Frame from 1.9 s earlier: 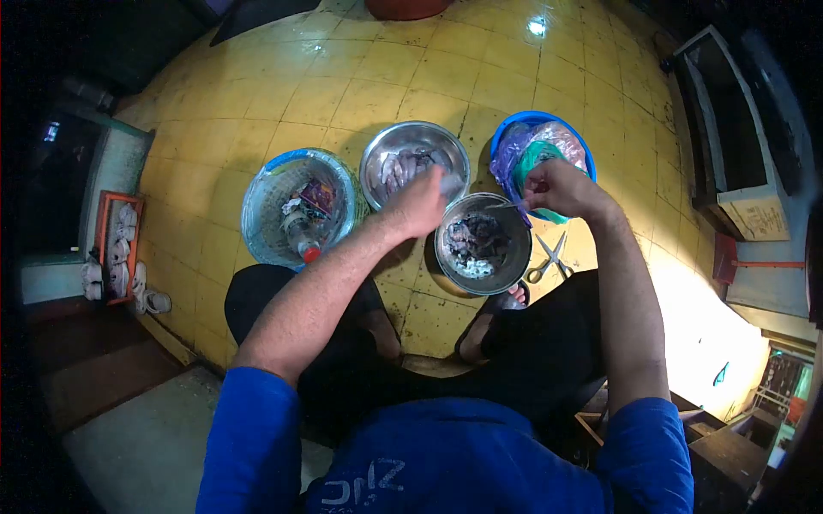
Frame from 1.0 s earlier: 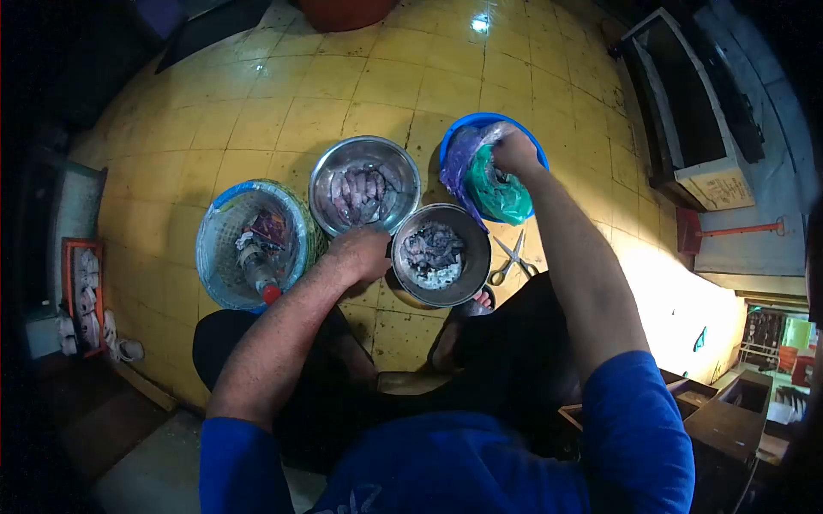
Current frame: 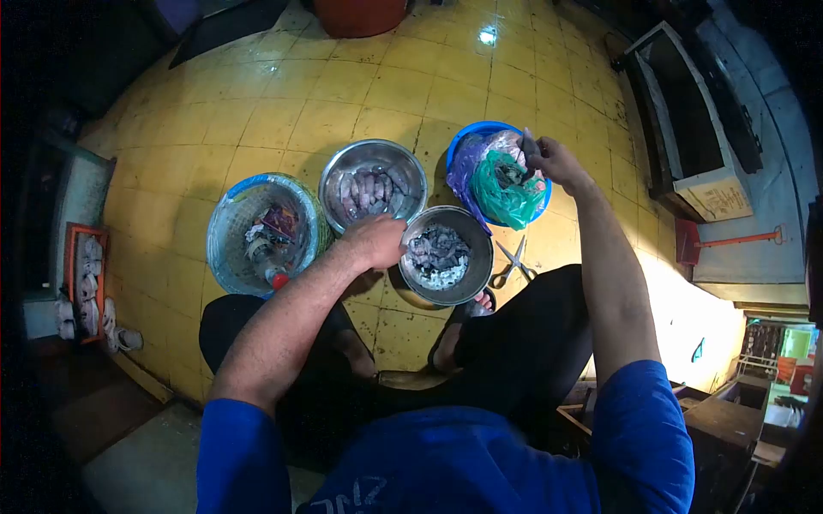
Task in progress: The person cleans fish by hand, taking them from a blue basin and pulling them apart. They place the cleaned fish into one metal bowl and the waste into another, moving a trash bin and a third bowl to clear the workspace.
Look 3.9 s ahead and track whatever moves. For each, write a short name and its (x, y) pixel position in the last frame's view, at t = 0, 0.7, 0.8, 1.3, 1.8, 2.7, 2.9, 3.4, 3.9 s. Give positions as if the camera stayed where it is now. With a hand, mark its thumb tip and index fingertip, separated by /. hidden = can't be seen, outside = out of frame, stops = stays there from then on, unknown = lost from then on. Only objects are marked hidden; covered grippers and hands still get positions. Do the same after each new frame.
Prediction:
small grey fish: (531, 153) (436, 227) (437, 228) (427, 232) (429, 221) (418, 214) (407, 198) (431, 254) (375, 182)
left hand: (402, 247)/(398, 230) (438, 244)/(434, 213) (436, 243)/(430, 222) (420, 239)/(414, 226) (426, 219)/(430, 217) (422, 226)/(418, 213) (410, 209)/(405, 195) (421, 260)/(424, 250) (377, 192)/(367, 172)
right hand: (528, 158)/(528, 149) (438, 233)/(439, 217) (440, 235)/(444, 222) (455, 228)/(458, 226) (446, 217)/(440, 210) (460, 227)/(467, 218) (474, 218)/(478, 212) (387, 183)/(384, 173) (492, 121)/(488, 126)

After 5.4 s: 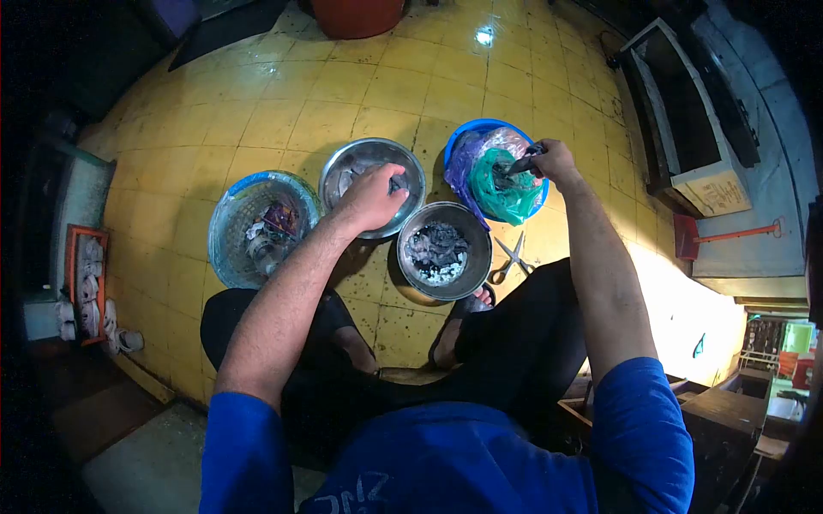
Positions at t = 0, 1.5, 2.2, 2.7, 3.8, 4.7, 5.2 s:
small grey fish: (522, 163) (453, 219) (433, 221) (430, 217) hidden hidden hidden
left hand: (404, 188)/(398, 167) (431, 236)/(428, 215) (433, 234)/(433, 216) (441, 231)/(447, 226) (405, 224)/(392, 194) (408, 242)/(399, 216) (413, 237)/(402, 211)
right hand: (530, 157)/(529, 148) (492, 207)/(487, 191) (460, 223)/(443, 213) (451, 224)/(444, 210) (413, 183)/(411, 174) (501, 189)/(502, 184) (495, 183)/(496, 178)

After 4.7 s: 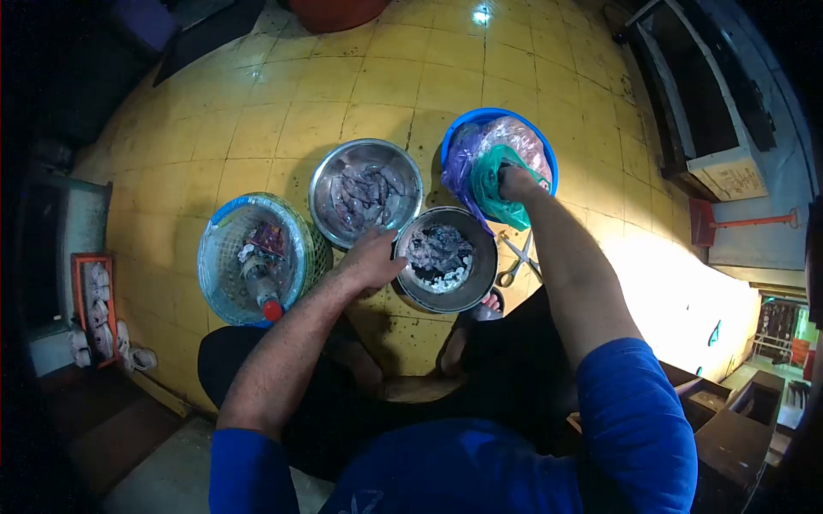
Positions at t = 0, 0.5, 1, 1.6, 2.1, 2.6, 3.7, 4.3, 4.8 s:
long grey fish: hidden hidden hidden (496, 172) (519, 152) (522, 177) (418, 212) (414, 214) (421, 222)
left hand: (402, 259)/(392, 230) (407, 255)/(394, 224) (405, 254)/(395, 224) (406, 252)/(395, 223) (411, 248)/(402, 218) (430, 235)/(425, 200) (415, 202)/(432, 201) (436, 222)/(440, 220) (420, 205)/(428, 208)
right hand: (505, 187)/(506, 180) (498, 181)/(499, 175) (486, 177)/(487, 163) (497, 173)/(496, 169) (517, 147)/(516, 135) (536, 161)/(530, 146) (439, 240)/(434, 213) (442, 234)/(442, 226) (441, 230)/(439, 231)

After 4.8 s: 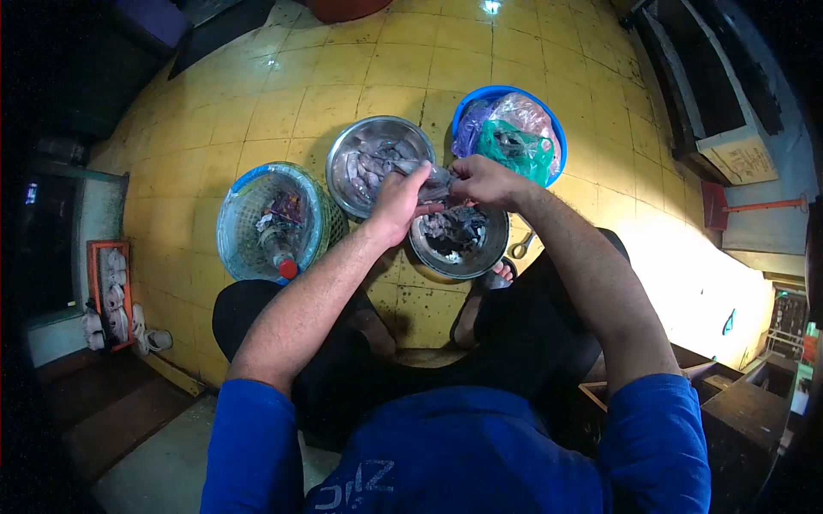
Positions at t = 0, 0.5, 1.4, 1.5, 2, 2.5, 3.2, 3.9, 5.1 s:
long grey fish: (432, 180) (434, 182) (421, 168) (425, 169) (430, 188) (420, 183) (389, 178) hidden hidden
left hand: (430, 162)/(438, 166) (439, 173)/(437, 172) (403, 143)/(419, 152) (406, 145)/(424, 155) (420, 165)/(438, 173) (425, 166)/(433, 170) (377, 153)/(385, 154) (432, 203)/(433, 177) (445, 238)/(451, 210)
right hand: (452, 189)/(450, 191) (451, 193)/(461, 199) (458, 176)/(458, 161) (451, 177)/(450, 161) (447, 185)/(448, 171) (447, 194)/(455, 178) (465, 151)/(461, 143) (478, 91)/(470, 91) (511, 142)/(514, 139)

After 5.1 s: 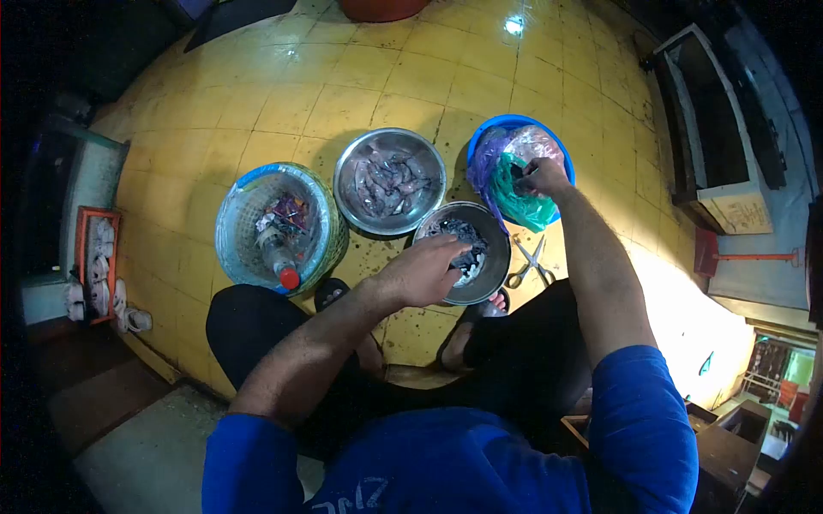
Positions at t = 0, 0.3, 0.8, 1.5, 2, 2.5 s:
small grey fish: hidden hidden (535, 170) (477, 230) (453, 233) (450, 247)
left hand: (456, 270)/(464, 241) (454, 269)/(462, 241) (457, 269)/(466, 244) (466, 248)/(466, 218) (458, 235)/(457, 231) (454, 255)/(447, 232)
right hand: (524, 176)/(527, 172) (513, 186)/(516, 180) (538, 169)/(540, 163) (488, 234)/(492, 221) (465, 251)/(454, 235) (457, 254)/(451, 250)

